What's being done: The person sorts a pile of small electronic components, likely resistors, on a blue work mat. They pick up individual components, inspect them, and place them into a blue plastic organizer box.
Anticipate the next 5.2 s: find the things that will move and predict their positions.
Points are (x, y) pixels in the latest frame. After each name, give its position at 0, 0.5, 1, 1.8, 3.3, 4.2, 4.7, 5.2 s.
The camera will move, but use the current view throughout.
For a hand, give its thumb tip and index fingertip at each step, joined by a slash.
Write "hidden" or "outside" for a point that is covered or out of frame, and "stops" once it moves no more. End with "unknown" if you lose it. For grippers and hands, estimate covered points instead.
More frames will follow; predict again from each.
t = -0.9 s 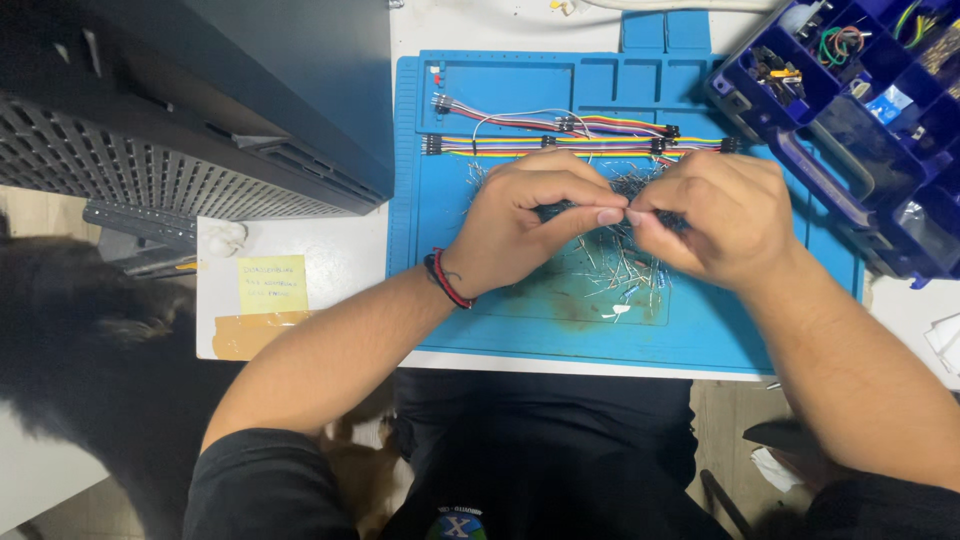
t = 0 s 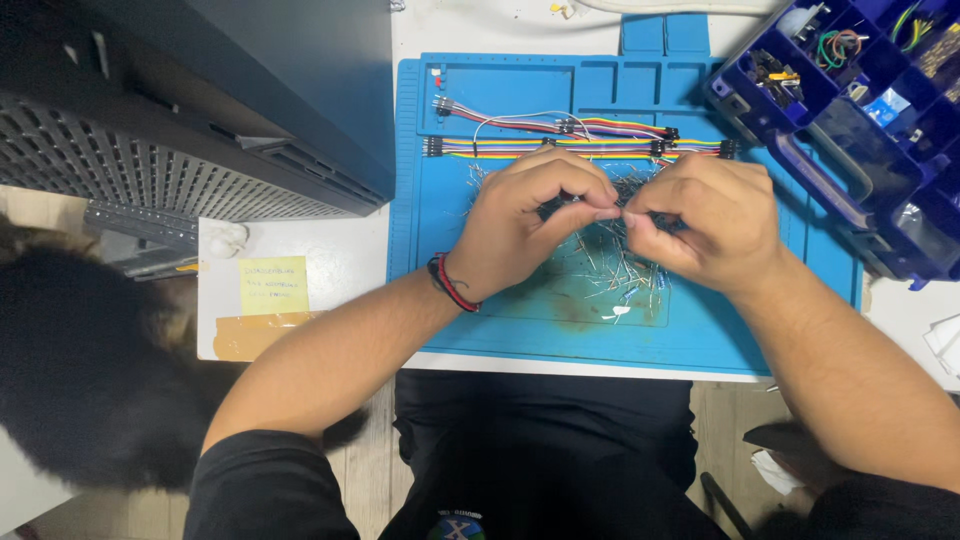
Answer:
left hand: (614, 209)/(612, 205) (616, 208)/(628, 202) (615, 207)/(625, 199) (612, 207)/(614, 189) (586, 164)/(603, 159) (572, 216)/(574, 198) (576, 194)/(563, 204) (586, 208)/(589, 198)
right hand: (619, 202)/(630, 210) (620, 202)/(634, 208) (626, 194)/(641, 193) (642, 179)/(634, 180) (891, 53)/outside unknown

